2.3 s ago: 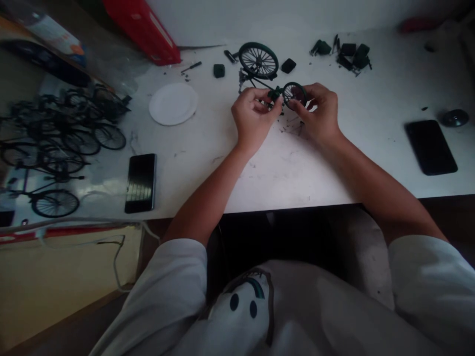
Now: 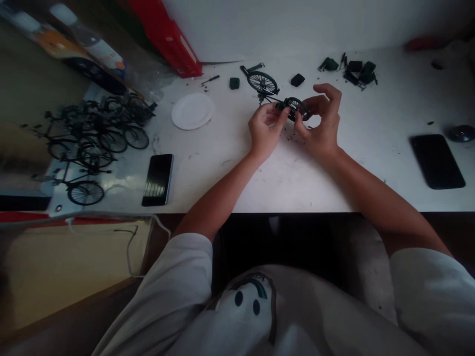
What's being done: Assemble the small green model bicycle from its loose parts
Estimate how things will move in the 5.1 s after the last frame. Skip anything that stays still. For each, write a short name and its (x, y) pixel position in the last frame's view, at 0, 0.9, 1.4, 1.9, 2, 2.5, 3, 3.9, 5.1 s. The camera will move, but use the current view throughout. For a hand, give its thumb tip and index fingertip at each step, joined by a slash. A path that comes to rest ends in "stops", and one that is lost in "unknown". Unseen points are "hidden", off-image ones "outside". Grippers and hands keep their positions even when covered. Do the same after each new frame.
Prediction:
green model bicycle frame: (270, 96) (270, 96) (270, 98) (271, 98) (271, 98) (274, 96) (302, 71) (285, 84) (269, 84)
small spoked bicycle wheel: (295, 108) (292, 115) (290, 114) (289, 114) (289, 114) (295, 116) (306, 101) (296, 109) (285, 104)
left hand: (289, 106)/(282, 106) (280, 104)/(277, 104) (278, 103)/(277, 105) (275, 101)/(275, 105) (275, 102)/(276, 105) (287, 104)/(285, 105) (284, 101)/(275, 100) (286, 103)/(284, 103) (278, 98)/(272, 91)
right hand: (295, 114)/(314, 89) (289, 119)/(290, 114) (291, 120)/(291, 117) (289, 119)/(287, 116) (289, 120)/(286, 117) (288, 120)/(294, 114) (306, 99)/(302, 107) (307, 102)/(295, 112) (295, 125)/(301, 128)

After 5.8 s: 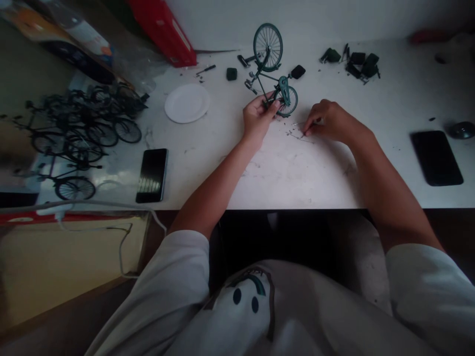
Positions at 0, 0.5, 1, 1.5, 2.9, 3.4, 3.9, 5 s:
green model bicycle frame: (269, 79) (270, 80) (270, 80) (268, 80) (280, 84) (280, 83) (280, 82) (271, 82)
small spoked bicycle wheel: (286, 101) (286, 102) (287, 101) (285, 101) (293, 106) (293, 105) (293, 106) (290, 102)
small black kickstand: hidden hidden (306, 125) (308, 125) (296, 121) (291, 118) stops
left hand: (279, 99)/(276, 92) (278, 100)/(276, 95) (280, 98)/(277, 92) (277, 99)/(274, 93) (287, 99)/(285, 94) (288, 101)/(284, 96) (288, 101)/(285, 97) (284, 109)/(277, 95)
right hand: (299, 132)/(304, 135) (298, 125)/(302, 130) (305, 132)/(307, 131) (303, 128)/(304, 130) (287, 122)/(298, 127) (288, 111)/(298, 119) (292, 108)/(293, 109) (300, 127)/(301, 129)

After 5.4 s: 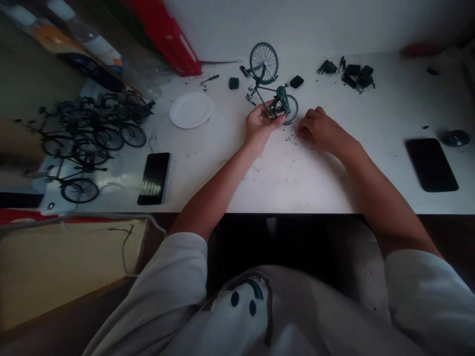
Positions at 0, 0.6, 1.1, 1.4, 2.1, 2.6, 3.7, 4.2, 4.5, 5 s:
thin metal axle pin: (298, 137) (298, 137) (298, 132) (296, 131) (298, 129) (298, 129) (295, 129) (293, 128) (295, 126) (298, 123)

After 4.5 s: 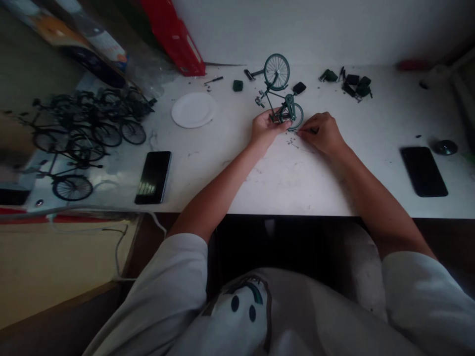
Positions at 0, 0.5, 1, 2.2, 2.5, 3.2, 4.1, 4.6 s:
green model bicycle frame: (278, 97) (278, 97) (278, 100) (284, 102) (283, 102) (287, 102) (290, 100) (284, 96)
thin metal axle pin: (298, 130) (301, 127) (310, 115) (301, 118) (298, 121) (301, 124) (304, 118) (300, 120)

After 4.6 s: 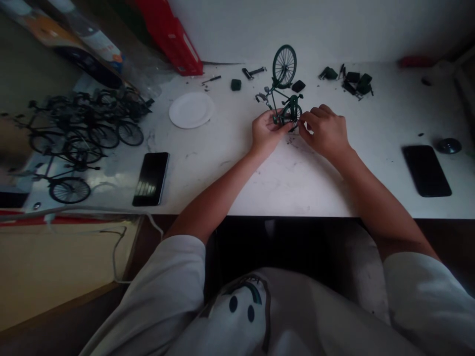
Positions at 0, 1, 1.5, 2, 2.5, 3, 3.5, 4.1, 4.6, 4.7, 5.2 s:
green model bicycle frame: (282, 95) (283, 95) (285, 92) (285, 90) (290, 90) (291, 90) (291, 89) (291, 86) (292, 91) stops
right hand: (301, 123)/(300, 128) (300, 119)/(300, 124) (300, 119)/(299, 123) (296, 119)/(299, 121) (297, 117)/(301, 128) (299, 115)/(301, 127) (296, 117)/(297, 123) stops

